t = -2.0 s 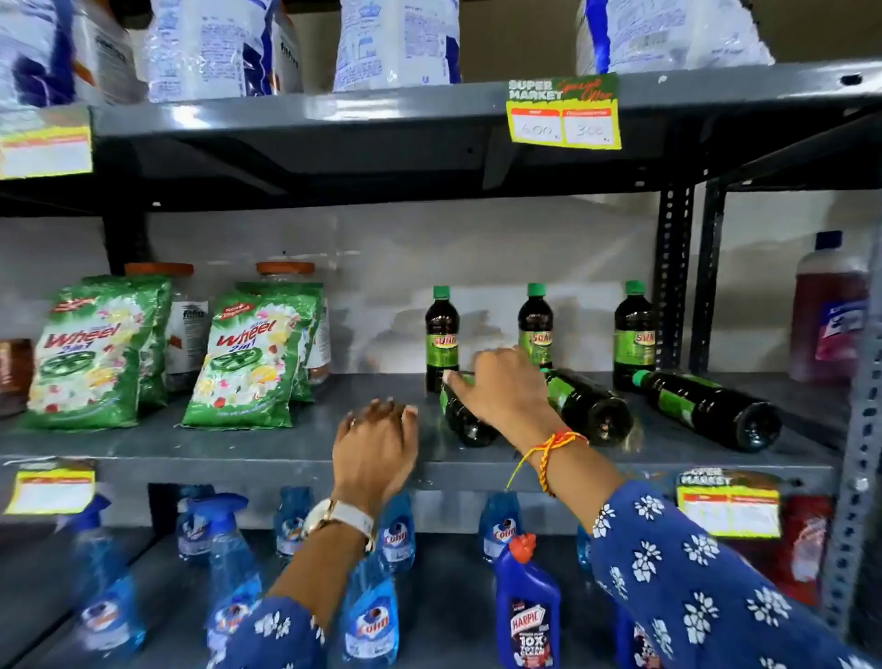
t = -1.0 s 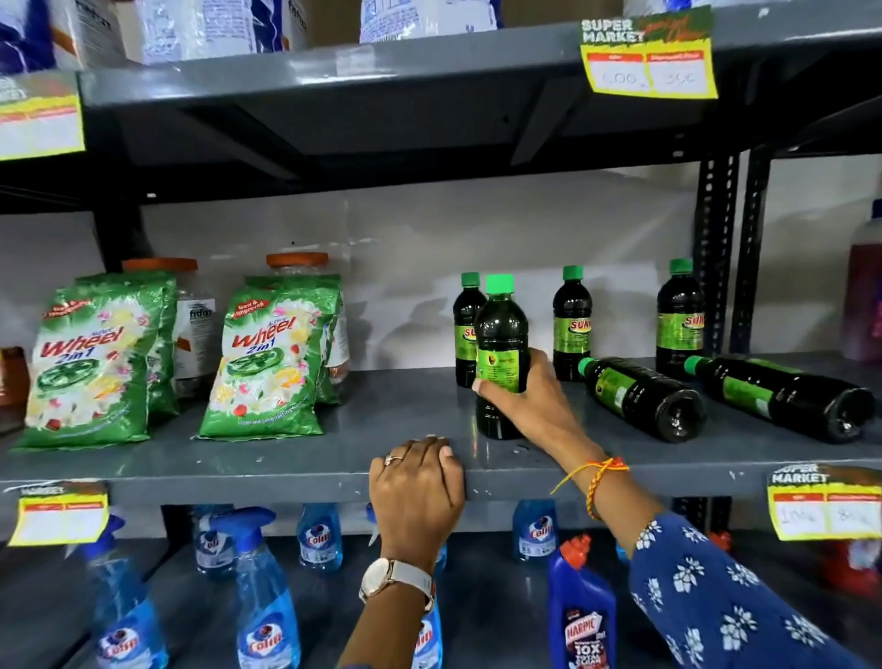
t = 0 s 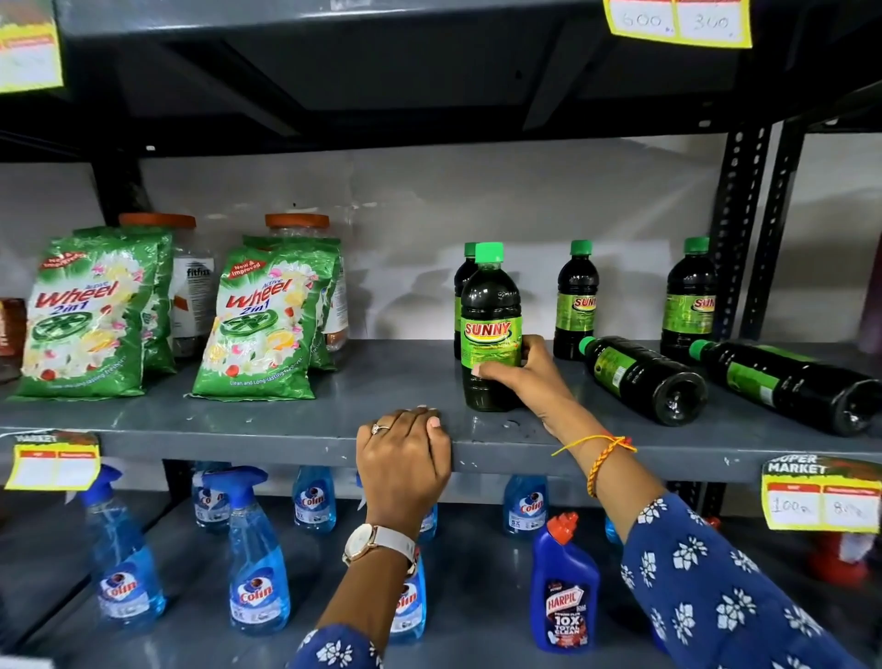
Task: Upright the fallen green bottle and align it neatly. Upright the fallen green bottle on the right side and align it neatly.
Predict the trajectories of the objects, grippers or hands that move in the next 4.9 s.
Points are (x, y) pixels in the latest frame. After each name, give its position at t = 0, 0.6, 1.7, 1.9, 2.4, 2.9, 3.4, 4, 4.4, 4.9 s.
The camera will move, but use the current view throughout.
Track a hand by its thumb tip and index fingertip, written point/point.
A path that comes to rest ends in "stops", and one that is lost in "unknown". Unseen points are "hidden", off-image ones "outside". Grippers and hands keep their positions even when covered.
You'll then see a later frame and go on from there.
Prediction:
dark Sunny bottle with green cap: (639, 377) (639, 377) (639, 383) (639, 384) (618, 326) (630, 329) (620, 329) (619, 328) (621, 329) (648, 343)
left hand: (433, 419)/(433, 424) (432, 421)/(434, 430) (424, 404)/(428, 393) (619, 413)/(606, 429) (609, 420)/(602, 434) (608, 419)/(599, 435) (610, 422)/(600, 433) (608, 423)/(595, 431) (606, 422)/(596, 431) (610, 422)/(600, 437)
right hand: (475, 370)/(502, 342) (473, 378)/(488, 355) (581, 325)/(593, 329) (614, 352)/(636, 343) (609, 345)/(630, 332) (610, 355)/(622, 336) (597, 370)/(639, 341) (604, 369)/(628, 345) (605, 372)/(622, 350) (634, 394)/(644, 373)

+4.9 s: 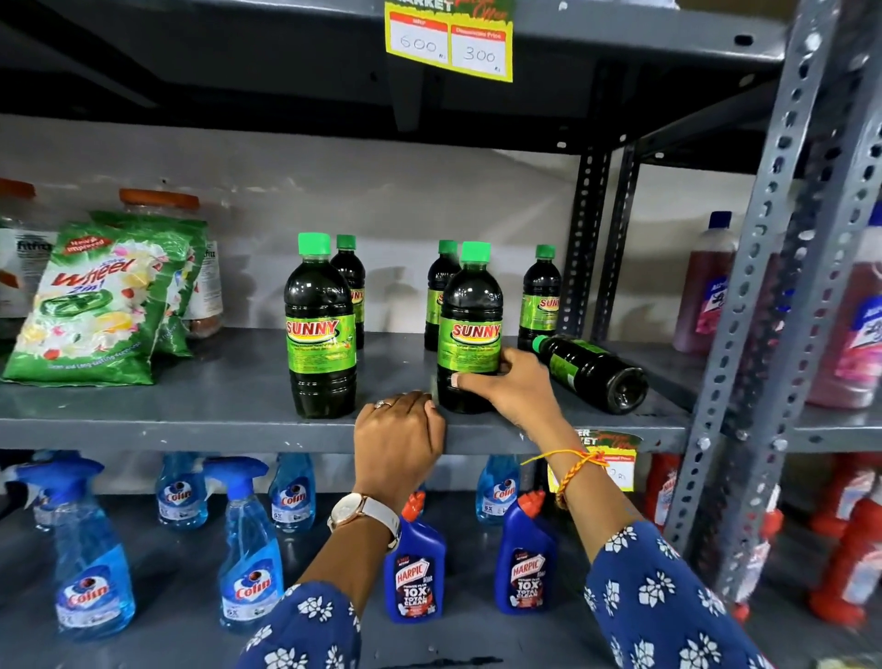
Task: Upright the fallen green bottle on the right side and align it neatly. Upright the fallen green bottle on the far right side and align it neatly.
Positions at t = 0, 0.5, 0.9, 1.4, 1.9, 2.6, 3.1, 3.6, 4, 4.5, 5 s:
dark Sunny bottle with green cap: (588, 371) (588, 371) (588, 371) (584, 361) (574, 323) (583, 328) (582, 327) (580, 326) (582, 327) (609, 340) (611, 341)
left hand: (426, 403)/(425, 418) (426, 404)/(423, 423) (428, 402)/(427, 415) (585, 399)/(564, 421) (571, 397)/(563, 431) stops
right hand: (452, 379)/(468, 361) (456, 386)/(472, 364) (462, 376)/(489, 357) (564, 371)/(563, 371) (572, 336)/(580, 328) (564, 355)/(599, 335) (565, 354)/(588, 339) (565, 355)/(580, 338) (566, 356)/(584, 336) (593, 374)/(606, 355) (597, 376)/(605, 356)

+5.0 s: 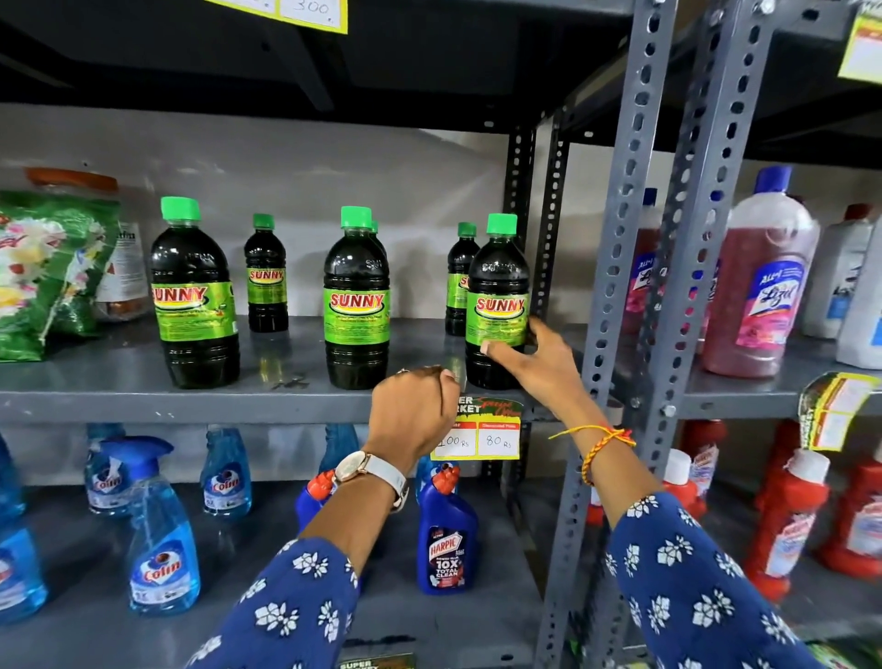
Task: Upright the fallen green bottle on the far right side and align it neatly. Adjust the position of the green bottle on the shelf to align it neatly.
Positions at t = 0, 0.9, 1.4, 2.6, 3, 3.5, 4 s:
left hand: (446, 369)/(439, 400) (216, 325)/(140, 299) (229, 345)/(194, 338) (382, 342)/(307, 293) (390, 357)/(347, 329) (389, 356)/(354, 332) (391, 354)/(344, 330)
right hand: (482, 344)/(495, 326) (327, 348)/(373, 311) (326, 377)/(334, 348) (471, 362)/(470, 330) (469, 364)/(472, 335) stops

